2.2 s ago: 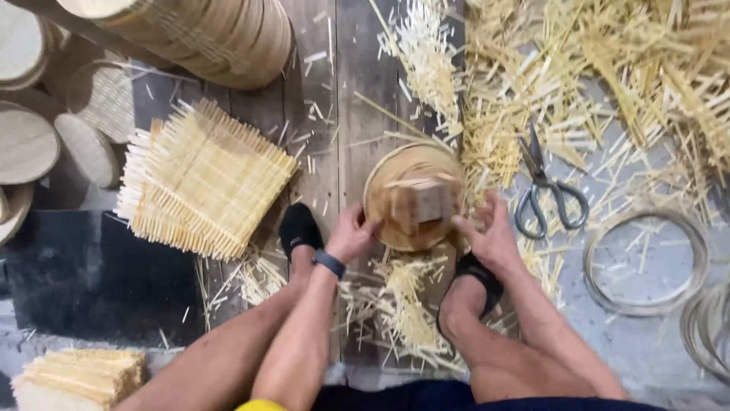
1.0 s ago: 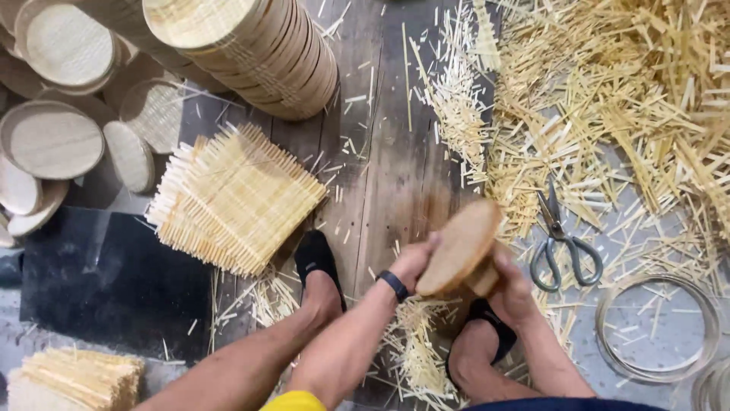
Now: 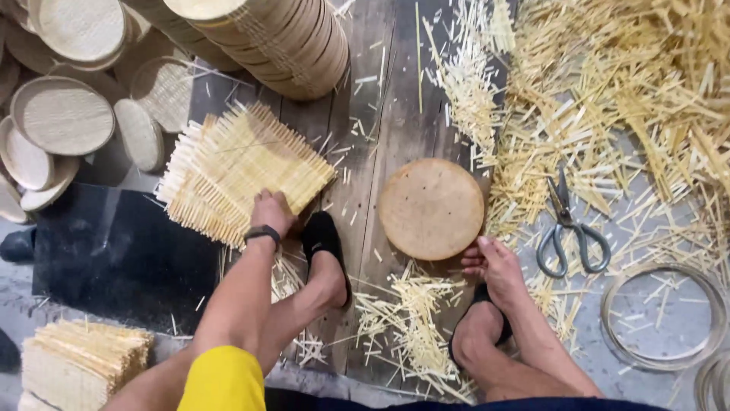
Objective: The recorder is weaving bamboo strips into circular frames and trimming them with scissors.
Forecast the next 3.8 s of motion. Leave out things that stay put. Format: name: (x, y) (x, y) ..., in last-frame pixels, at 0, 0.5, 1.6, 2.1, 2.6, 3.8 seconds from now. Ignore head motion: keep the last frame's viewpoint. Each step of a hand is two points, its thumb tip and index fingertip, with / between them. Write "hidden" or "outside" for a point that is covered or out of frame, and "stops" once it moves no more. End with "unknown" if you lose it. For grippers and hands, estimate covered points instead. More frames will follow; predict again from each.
woven bamboo mat: (258, 171) (270, 154) (435, 207) (442, 197) (444, 186) (438, 202)
thin bamboo hoop: (663, 317) (663, 317) (663, 317) (663, 317) (663, 317) (545, 281)
left hand: (294, 216)/(277, 198) (283, 183)/(281, 176) (383, 203)/(371, 190) (398, 201)/(379, 165) (424, 227)/(447, 207) (496, 216)/(507, 221)
right hand: (485, 239)/(473, 244) (488, 241)/(476, 243) (492, 216)/(480, 210) (483, 214)/(488, 210) (483, 206)/(489, 201) (532, 233)/(563, 202)

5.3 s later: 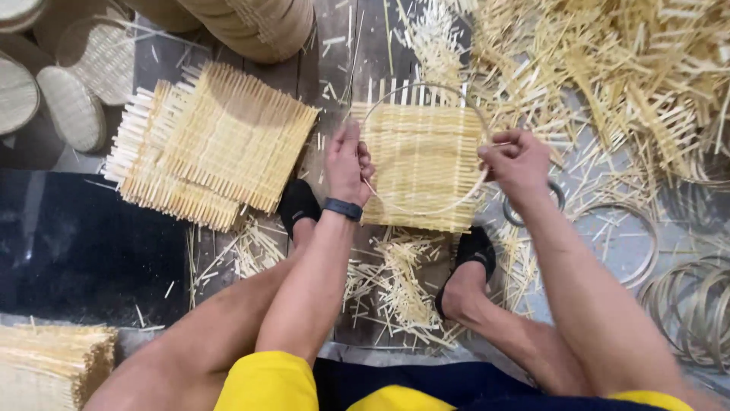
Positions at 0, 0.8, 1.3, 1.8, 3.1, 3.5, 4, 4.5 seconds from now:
woven bamboo mat: (417, 162) (417, 162) (417, 162) (417, 162) (407, 179) (406, 189) (403, 180) (462, 132)
thin bamboo hoop: (424, 148) (410, 176) (413, 175) (411, 178) (406, 182) (405, 190) (403, 180) (415, 173)
left hand: (347, 128)/(360, 126) (362, 180)/(355, 169) (365, 180)/(357, 175) (362, 175)/(354, 172) (406, 116)/(398, 129) (397, 128)/(380, 120) (364, 148)/(365, 157) (437, 155)/(442, 136)
right hand: (481, 152)/(489, 143) (464, 164)/(467, 159) (462, 164)/(466, 161) (458, 163)/(462, 160) (435, 133)/(438, 139) (403, 117)/(406, 129) (371, 130)/(386, 128) (574, 219)/(584, 220)

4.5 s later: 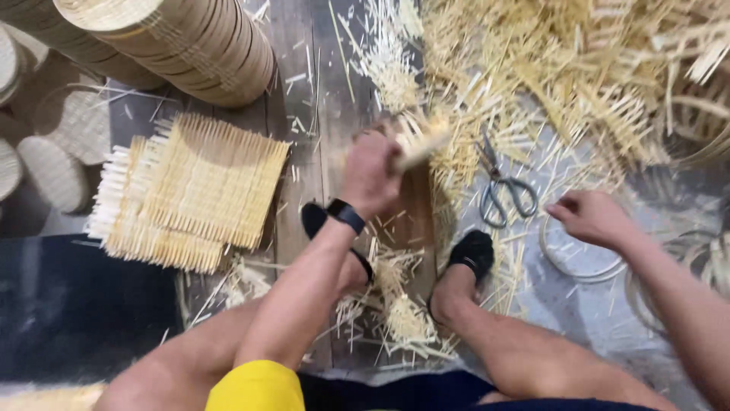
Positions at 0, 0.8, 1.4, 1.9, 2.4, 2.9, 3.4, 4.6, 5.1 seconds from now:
round wooden mold with block handle: (399, 160) (403, 172) (398, 173) (400, 177) (402, 179) (405, 186) (414, 183) (406, 181) (395, 180)
woven bamboo mat: (408, 143) (404, 171) (399, 172) (401, 175) (403, 180) (404, 185) (411, 180) (406, 179) (395, 179)
thin bamboo hoop: (386, 185) (402, 172) (398, 173) (400, 177) (402, 181) (403, 186) (410, 181) (405, 180) (394, 180)
large metal scissors: (498, 179) (500, 169) (495, 158) (486, 161) (469, 175) (467, 170) (464, 154) (452, 156) (462, 163)
left hand: (393, 167)/(392, 149) (416, 189)/(410, 146) (408, 196)/(416, 154) (409, 196)/(386, 149) (408, 205)/(392, 148) (402, 211)/(413, 159) (415, 211)/(396, 154) (413, 203)/(395, 152) (406, 210)/(402, 153)
right hand: (549, 209)/(561, 209) (476, 195)/(483, 205) (463, 181)/(467, 189) (462, 184)/(471, 198) (468, 196)/(487, 189) (464, 193)/(484, 173) (460, 180)/(479, 160) (465, 189)/(476, 176) (473, 182)/(474, 181)

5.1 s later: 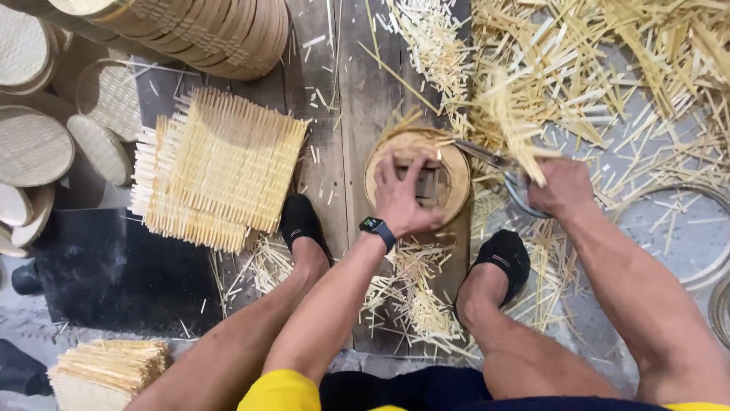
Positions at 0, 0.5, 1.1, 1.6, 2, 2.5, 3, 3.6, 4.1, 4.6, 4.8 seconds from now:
round wooden mold with block handle: (420, 180) (427, 181) (429, 186) (424, 186) (431, 194) (436, 202) (440, 194) (433, 177) (469, 166) (465, 165) (461, 166)
woven bamboo mat: (419, 180) (426, 182) (428, 186) (423, 186) (430, 193) (435, 203) (439, 195) (431, 175) (470, 149) (468, 147) (464, 145)
thin bamboo hoop: (419, 180) (426, 182) (428, 186) (423, 186) (430, 193) (435, 203) (439, 195) (431, 175) (470, 149) (468, 147) (464, 145)
large metal scissors: (502, 166) (496, 159) (508, 162) (513, 156) (561, 161) stops
left hand: (432, 215)/(429, 150) (436, 208)/(422, 146) (432, 216)/(442, 151) (434, 220)/(445, 173) (415, 142)/(412, 144) (411, 147)/(406, 143) (394, 181)/(389, 183) (398, 205)/(394, 194) (436, 165)/(439, 147) (438, 154)/(438, 145) (429, 147)/(430, 138)
right hand: (526, 178)/(529, 174) (504, 179)/(537, 162) (516, 181)/(544, 174) (530, 181)/(539, 169) (504, 185)/(528, 166) (481, 194)/(489, 193) (489, 195)/(484, 201) (481, 196)/(491, 184) (464, 177)/(453, 170) (457, 177)/(451, 164) (453, 176)/(445, 166)

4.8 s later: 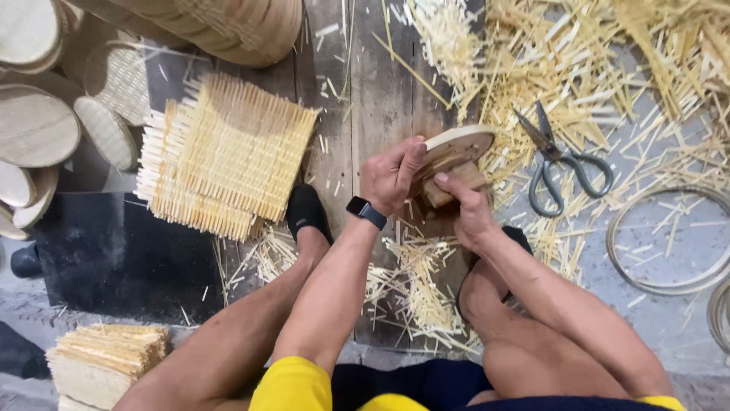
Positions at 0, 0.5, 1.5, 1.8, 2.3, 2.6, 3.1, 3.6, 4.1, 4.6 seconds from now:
round wooden mold with block handle: (452, 167) (496, 189) (431, 184) (423, 183) (429, 212) hidden hidden hidden hidden hidden
woven bamboo mat: (454, 147) (398, 186) hidden hidden hidden hidden hidden hidden hidden hidden
woven bamboo mat: (245, 147) (245, 147) (245, 147) (239, 166) (375, 160) (414, 162) (426, 152) (426, 163) stops
thin bamboo hoop: (454, 147) (398, 186) hidden hidden hidden hidden hidden hidden hidden hidden
thin bamboo hoop: hidden hidden (693, 251) (693, 251) (693, 251) (693, 251) (693, 251) (712, 237) (466, 261) (436, 342)
left hand: (420, 147)/(421, 140) (347, 185)/(346, 184) (340, 177)/(328, 170) (304, 193)/(289, 179) (387, 208)/(395, 204) (393, 200)/(377, 182) (370, 168)/(366, 165) (356, 138)/(331, 122) (416, 167)/(436, 168) (385, 152)/(395, 217)
right hand: (442, 177)/(434, 168) (534, 223)/(525, 220) (468, 210)/(465, 202) (465, 210)/(459, 204) (518, 167)/(484, 166) (471, 175)/(477, 171) (579, 172)/(594, 165) (660, 253)/(662, 252) (480, 218)/(484, 193) (422, 217)/(419, 217)

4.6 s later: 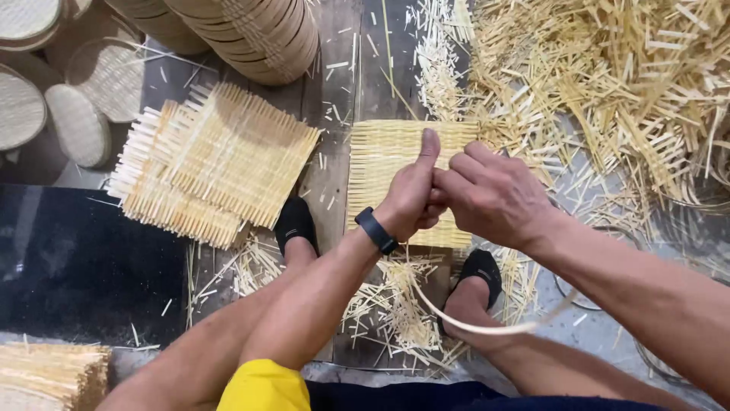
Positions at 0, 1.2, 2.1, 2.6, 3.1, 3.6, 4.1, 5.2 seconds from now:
thin bamboo hoop: (493, 260) (409, 182) (408, 181) (407, 182) (412, 175) (410, 178) (409, 171) (425, 170)
large metal scissors: (514, 184) (514, 184) (514, 184) (514, 184) (514, 184) (514, 184) hidden (502, 201)
left hand: (424, 132)/(425, 188) (358, 171)/(355, 163) (360, 181)/(355, 176) (358, 181)/(353, 177) (403, 136)/(405, 133) (403, 126)/(399, 123) (406, 110)/(393, 125) (431, 181)/(386, 137)
right hand: (452, 186)/(453, 184) (457, 173)/(465, 164) (454, 172)/(461, 166) (453, 175)/(455, 171) (374, 234)/(379, 194) (386, 202)/(383, 183) (439, 117)/(438, 131) (497, 231)/(513, 211)

